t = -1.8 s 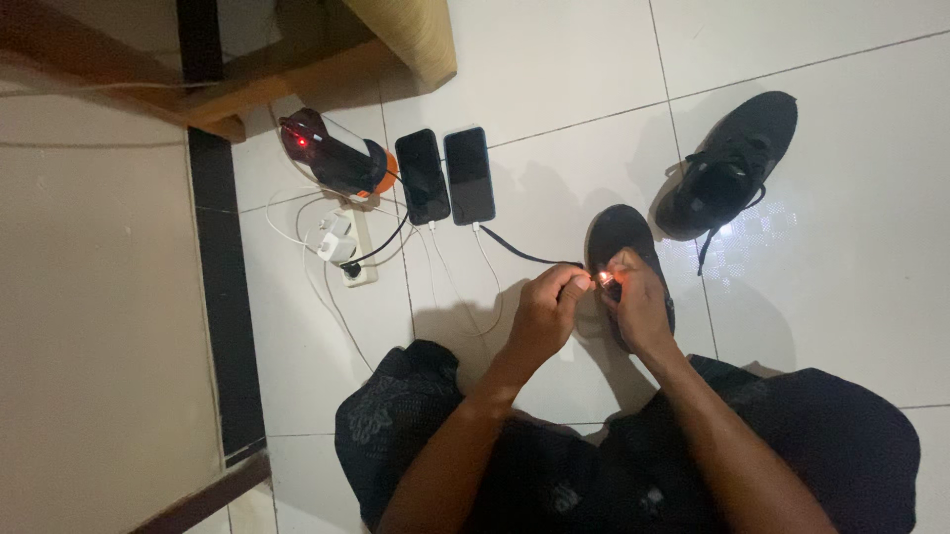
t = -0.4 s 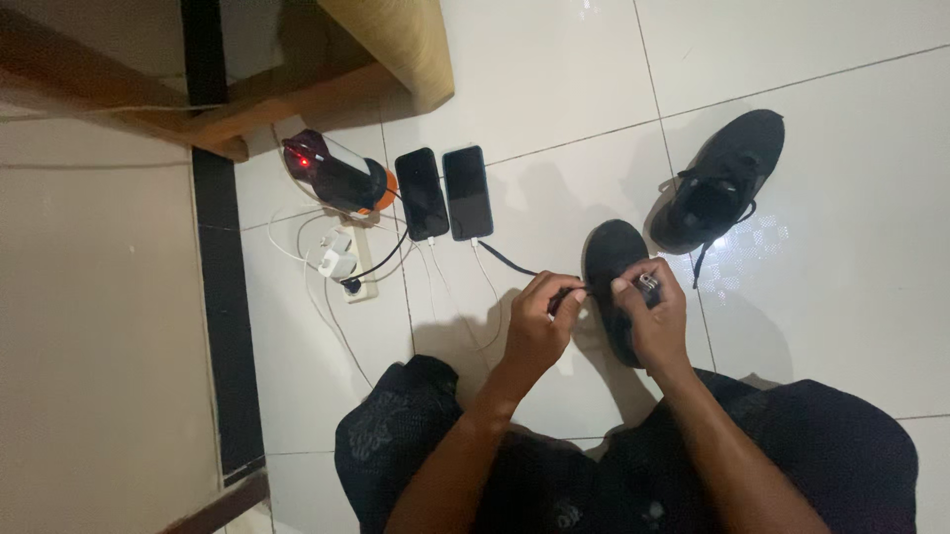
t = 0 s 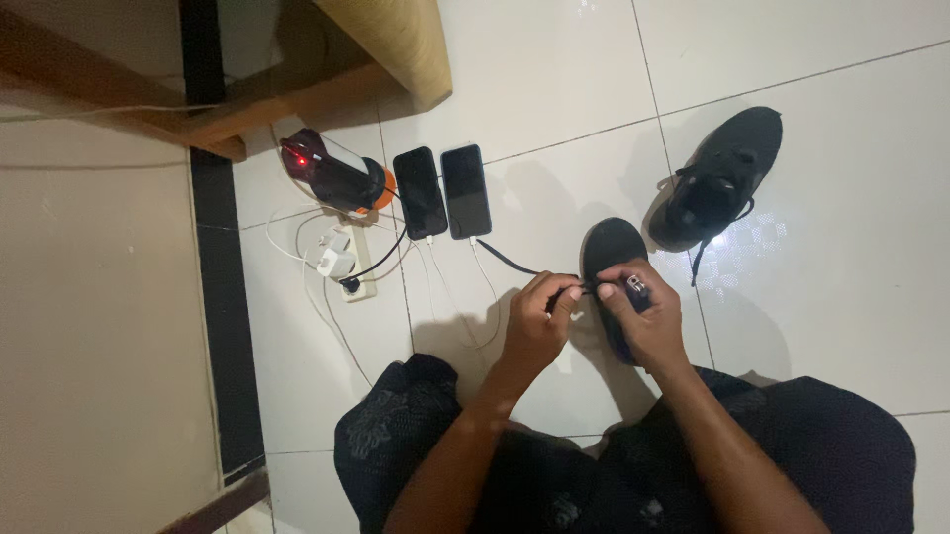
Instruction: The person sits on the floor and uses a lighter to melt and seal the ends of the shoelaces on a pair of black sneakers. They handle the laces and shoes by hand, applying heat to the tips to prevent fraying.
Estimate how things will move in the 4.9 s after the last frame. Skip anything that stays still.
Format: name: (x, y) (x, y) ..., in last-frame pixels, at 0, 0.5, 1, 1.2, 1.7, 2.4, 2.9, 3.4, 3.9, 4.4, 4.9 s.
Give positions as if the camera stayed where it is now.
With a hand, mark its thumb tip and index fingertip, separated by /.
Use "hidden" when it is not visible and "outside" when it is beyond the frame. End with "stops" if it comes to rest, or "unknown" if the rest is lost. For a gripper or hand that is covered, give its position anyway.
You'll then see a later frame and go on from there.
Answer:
small dark lighter: (637, 292) (652, 288) (661, 286) (679, 282) (641, 284) (648, 290) (651, 288) (649, 285) (631, 294) stops
right hand: (603, 288)/(605, 280) (615, 276)/(621, 274) (626, 281)/(644, 248) (642, 260)/(638, 279) (606, 285)/(613, 252) (603, 289)/(602, 271) (606, 286)/(605, 277) (607, 279)/(607, 281) (596, 287)/(597, 289) (602, 287)/(603, 284) (599, 283)/(604, 286)

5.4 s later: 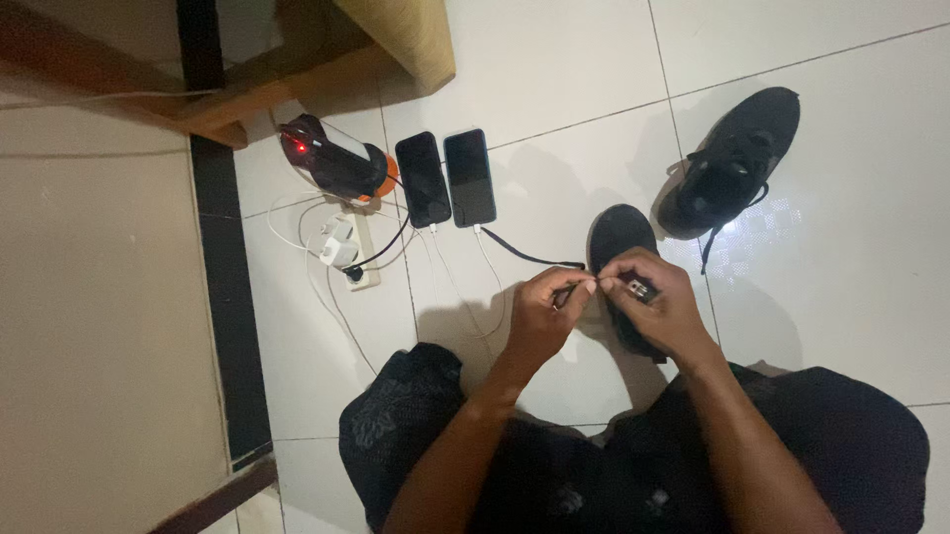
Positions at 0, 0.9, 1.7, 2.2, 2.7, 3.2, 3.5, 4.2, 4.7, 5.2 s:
small dark lighter: (641, 291) (639, 282) (618, 293) (613, 293) (619, 291) (649, 281) (633, 286) (637, 283) (627, 284) (624, 282)
left hand: (592, 287)/(592, 279) (593, 290)/(593, 281) (589, 284)/(591, 280) (590, 289)/(590, 281) (592, 290)/(593, 284) (589, 293)/(591, 292) (590, 296)/(594, 299) (594, 292)/(598, 296) (589, 287)/(593, 290) (588, 288)/(587, 285)
right hand: (603, 283)/(602, 278) (607, 272)/(604, 284) (612, 282)/(609, 286) (618, 274)/(609, 285) (629, 262)/(608, 269) (608, 283)/(609, 271) (594, 291)/(598, 291) (600, 284)/(603, 287) stops

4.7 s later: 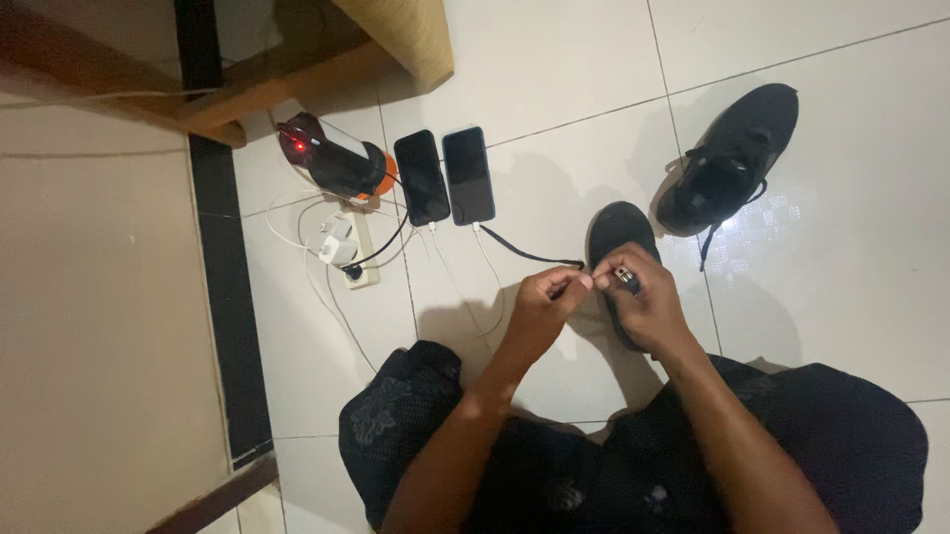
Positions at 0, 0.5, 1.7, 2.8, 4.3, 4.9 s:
right hand: (600, 280)/(600, 278) (595, 277)/(594, 275) (600, 277)/(599, 274) (615, 265)/(611, 268) (597, 276)/(598, 270) (605, 281)/(600, 275)

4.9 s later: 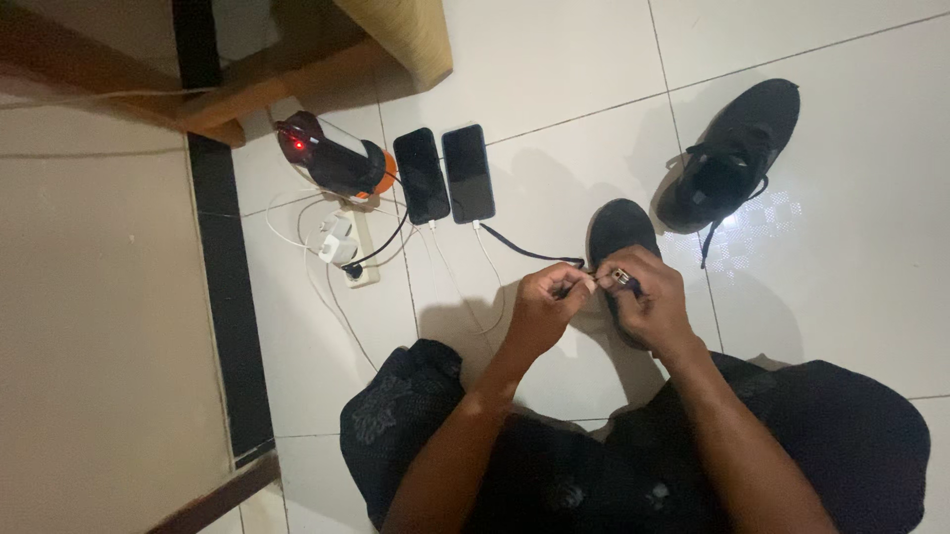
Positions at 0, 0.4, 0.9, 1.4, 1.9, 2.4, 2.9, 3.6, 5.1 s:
small dark lighter: (625, 280) (645, 268) (623, 273) (633, 277) (626, 277) (629, 280) (630, 277) (633, 274) (609, 283)

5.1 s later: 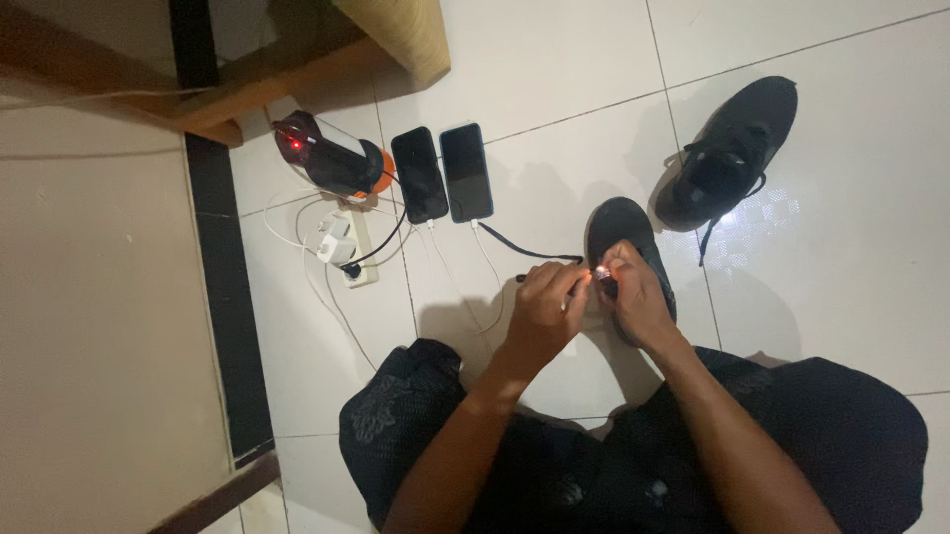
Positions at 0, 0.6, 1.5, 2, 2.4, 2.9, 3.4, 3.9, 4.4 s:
small dark lighter: (607, 282) (632, 273) (669, 258) (637, 268) (625, 274) (649, 265) (630, 272) (626, 274) (633, 272)
right hand: (617, 262)/(604, 273) (610, 275)/(599, 265) (627, 255)/(627, 262) (607, 263)/(609, 268) (594, 273)/(594, 273) (611, 261)/(614, 263) (601, 272)/(600, 269) (595, 275)/(593, 268) (598, 271)/(596, 259)

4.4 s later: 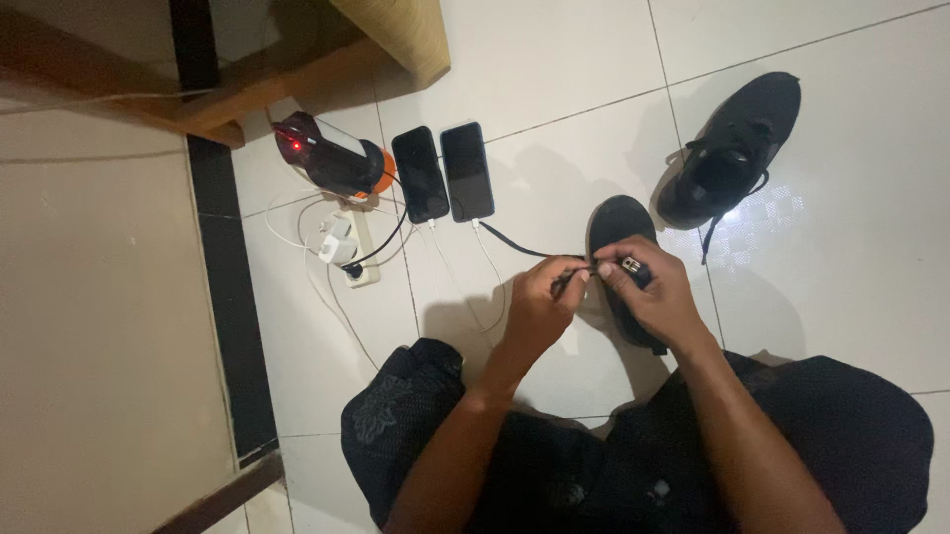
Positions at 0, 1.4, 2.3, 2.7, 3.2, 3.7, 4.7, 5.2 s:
small dark lighter: (635, 270) (613, 281) (635, 269) (640, 267) (642, 265) (646, 266) (630, 271) (656, 257)
left hand: (584, 274)/(585, 266) (587, 278)/(590, 268) (589, 280)/(593, 279) (590, 281)/(596, 287) (585, 277)/(586, 271) (587, 275)/(589, 265) (594, 277)/(594, 272) (526, 246)/(521, 255)
right hand: (600, 269)/(598, 257) (620, 261)/(610, 271) (602, 268)/(602, 270) (604, 268)/(604, 270) (608, 267)/(607, 262) (609, 266)/(605, 266) (600, 270)/(601, 266) (634, 256)/(629, 246)

